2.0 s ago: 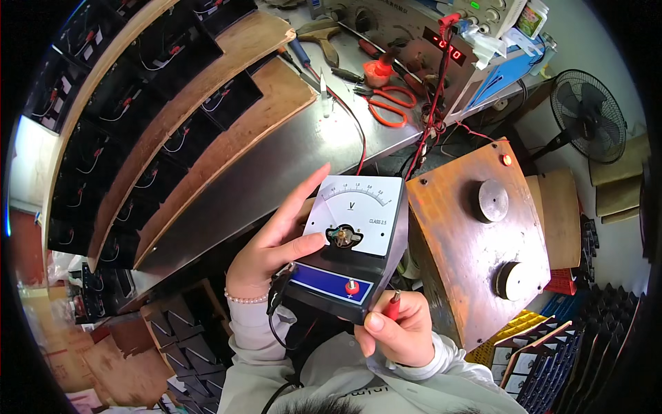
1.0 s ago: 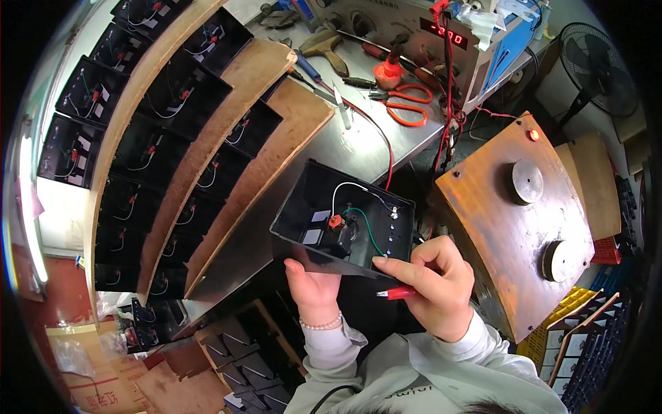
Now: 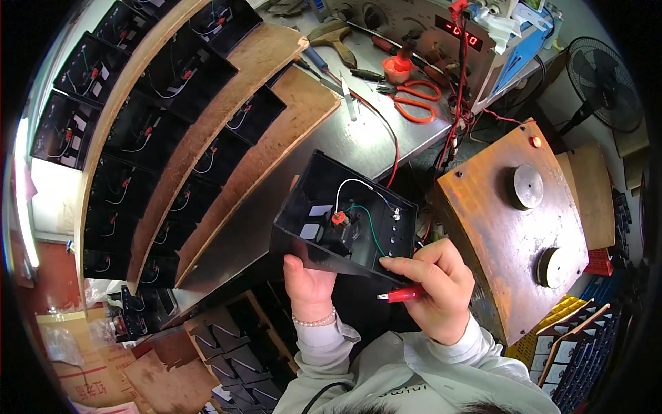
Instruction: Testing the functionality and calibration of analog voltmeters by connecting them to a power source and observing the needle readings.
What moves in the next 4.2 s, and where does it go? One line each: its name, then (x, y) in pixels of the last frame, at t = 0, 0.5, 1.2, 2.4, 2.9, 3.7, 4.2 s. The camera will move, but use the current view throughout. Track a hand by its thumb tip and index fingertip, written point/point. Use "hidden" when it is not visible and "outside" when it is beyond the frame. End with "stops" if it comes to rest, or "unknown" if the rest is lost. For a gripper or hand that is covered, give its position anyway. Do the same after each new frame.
analog voltmeter: (277, 244) (232, 258) (270, 261) hidden (312, 253) (330, 254) hidden
red alligator clip test lead: (399, 296) (326, 296) stops
right hand: (400, 285)/(387, 260) (347, 269)/(341, 242) (343, 80)/(343, 72) (363, 78)/(363, 76) (425, 115)/(426, 77) (372, 304)/(377, 289) (363, 300)/(367, 284)

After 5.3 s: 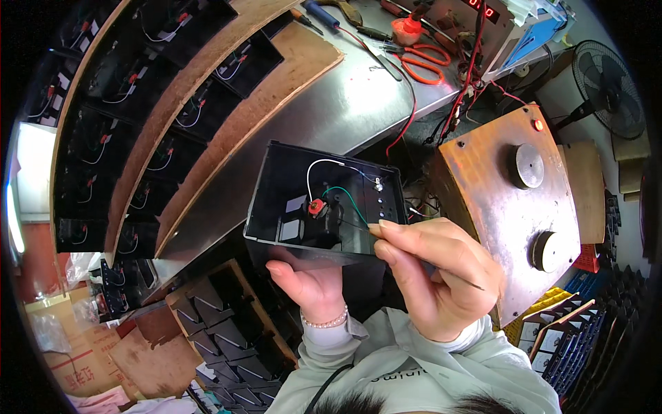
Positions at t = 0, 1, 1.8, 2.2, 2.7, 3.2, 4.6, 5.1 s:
analog voltmeter: (325, 207) hidden hidden (326, 210) (235, 182) (277, 150) (363, 240) (359, 242)
black alligator clip test lead: hidden hidden hidden hidden hidden (282, 208) (311, 278) (309, 280)
black tweezers: (419, 254) (360, 226) (357, 223) (428, 244) (483, 200) (461, 207) (453, 183) (443, 186)
right hand: (374, 251)/(392, 227) (368, 247)/(383, 225) (366, 249)/(375, 223) (388, 245)/(410, 219) (494, 208)/(481, 188) (459, 203)/(446, 192) (453, 167)/(434, 194) (436, 175)/(419, 204)

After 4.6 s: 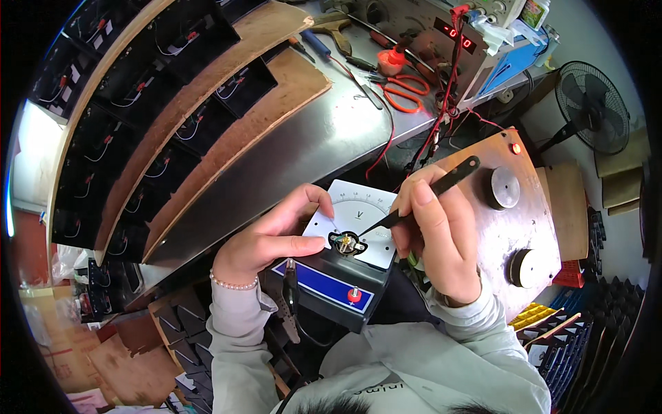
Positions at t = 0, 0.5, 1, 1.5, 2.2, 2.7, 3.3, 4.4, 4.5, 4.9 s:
analog voltmeter: (339, 252) (336, 254) (334, 253) (333, 251) (338, 249) (349, 258) hidden (416, 268) (415, 268) (407, 262)
black alligator clip test lead: (291, 285) (289, 287) (288, 285) (286, 282) (282, 279) (288, 292) hidden (343, 287) stops
black tweezers: (419, 199) (410, 202) (403, 207) (401, 204) (420, 205) (432, 249) (426, 260) (500, 292) (500, 292) (497, 280)
left hand: (324, 243)/(332, 212) (320, 245)/(328, 215) (317, 247)/(325, 213) (318, 242)/(327, 214) (319, 238)/(341, 182) (328, 253)/(345, 172) unknown
right hand: (418, 185)/(402, 210) (403, 192)/(389, 219) (389, 201)/(378, 227) (396, 195)/(380, 221) (432, 186)/(408, 207) (421, 241)/(411, 244) (404, 256)/(401, 258) (534, 290)/(506, 290) (533, 290)/(505, 291) (529, 280)/(503, 277)

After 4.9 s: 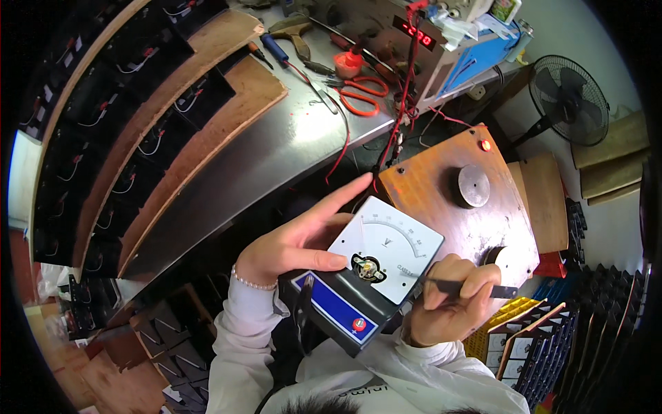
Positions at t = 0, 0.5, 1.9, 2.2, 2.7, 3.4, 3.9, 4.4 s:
analog voltmeter: (364, 272) (222, 187) (230, 186) (225, 188) (227, 185) stops
red alligator clip test lead: hidden (256, 291) hidden hidden (286, 211) (284, 223) (267, 209) (273, 205)
black alligator clip test lead: (303, 300) (246, 233) (254, 233) (247, 235) (248, 234) (250, 234) stops
black tweezers: (460, 288) (306, 144) hidden hidden hidden hidden hidden hidden
left hand: (343, 270)/(361, 179) (225, 203)/(167, 165) (240, 198)/(186, 169) (227, 212)/(170, 181) (233, 216)/(176, 173) (236, 209)/(175, 171) (237, 209)/(174, 171) (234, 207)/(178, 167)
right hand: (496, 286)/(467, 284) (317, 164)/(301, 140) (281, 295)/(280, 287) (268, 298)/(266, 290) (300, 224)/(308, 209) (300, 229)/(307, 216) (286, 214)/(298, 209) (288, 216)/(297, 204)

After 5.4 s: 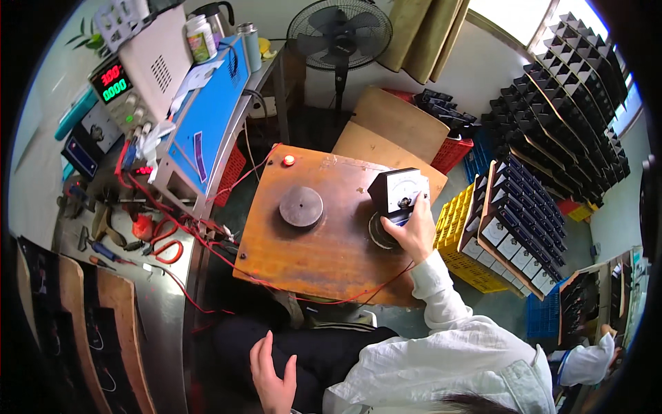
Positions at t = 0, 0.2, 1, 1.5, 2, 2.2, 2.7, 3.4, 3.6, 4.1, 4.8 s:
analog voltmeter: (398, 197) (397, 196) (397, 196) (323, 167) (302, 165) (284, 194) (178, 361) (176, 356) stops
red alligator clip test lead: hidden hidden hidden hidden hidden hidden (208, 355) (215, 344) (218, 336) (226, 335) (228, 333)
left hand: (291, 356)/(268, 334) (293, 360)/(272, 338) (303, 368)/(287, 346) (296, 375)/(276, 355) (288, 384)/(269, 370) (268, 391)/(248, 381) (193, 370)/(141, 374) (190, 363)/(136, 369) (187, 363)/(134, 373) (186, 356)/(141, 365) (184, 357)/(142, 365)
right hand: (384, 221)/(423, 190) (380, 219)/(422, 192) (377, 218)/(424, 194) (314, 197)/(354, 158) (292, 193)/(328, 160) (270, 230)/(301, 178) (212, 368)/(175, 327) (219, 350)/(218, 341) (220, 347)/(219, 335) (230, 344)/(228, 331) (231, 342)/(229, 330)

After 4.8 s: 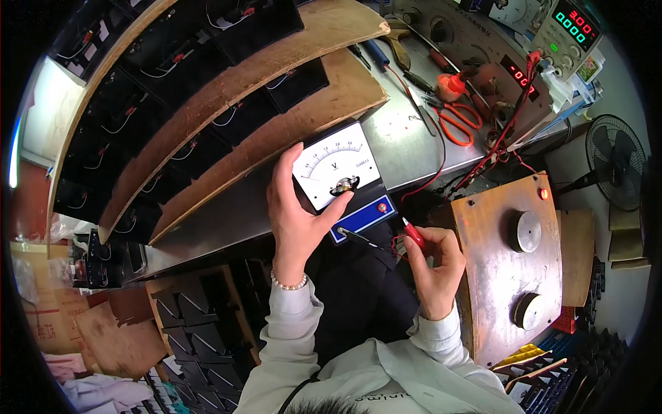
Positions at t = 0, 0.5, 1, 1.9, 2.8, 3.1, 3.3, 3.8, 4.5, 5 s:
analog voltmeter: (340, 181) (336, 178) (336, 194) (528, 243) (524, 263) (452, 237) (342, 207) (321, 192) (380, 245) (549, 294)
red alligator clip test lead: (413, 233) (389, 217) (377, 242) hidden hidden hidden (393, 255) (371, 236) hidden hidden
black alligator clip test lead: (356, 238) (353, 236) hidden hidden hidden (419, 279) (361, 263) (338, 246) hidden hidden
left hand: (346, 195)/(297, 148) (342, 194)/(293, 145) (344, 228)/(295, 180) (500, 248)/(540, 217) (507, 260)/(542, 238) (434, 290)/(421, 233) (337, 237)/(287, 181) (319, 217)/(275, 153) (381, 274)/(345, 221) (379, 257)/(381, 228)
right hand: (404, 241)/(418, 233) (389, 227)/(401, 221) (379, 224)/(378, 224) (471, 289)/(472, 286) (477, 294)/(493, 284) (454, 264)/(464, 236) (385, 213)/(376, 180) (386, 229)/(389, 202) (372, 275)/(426, 222) (523, 302)/(559, 308)

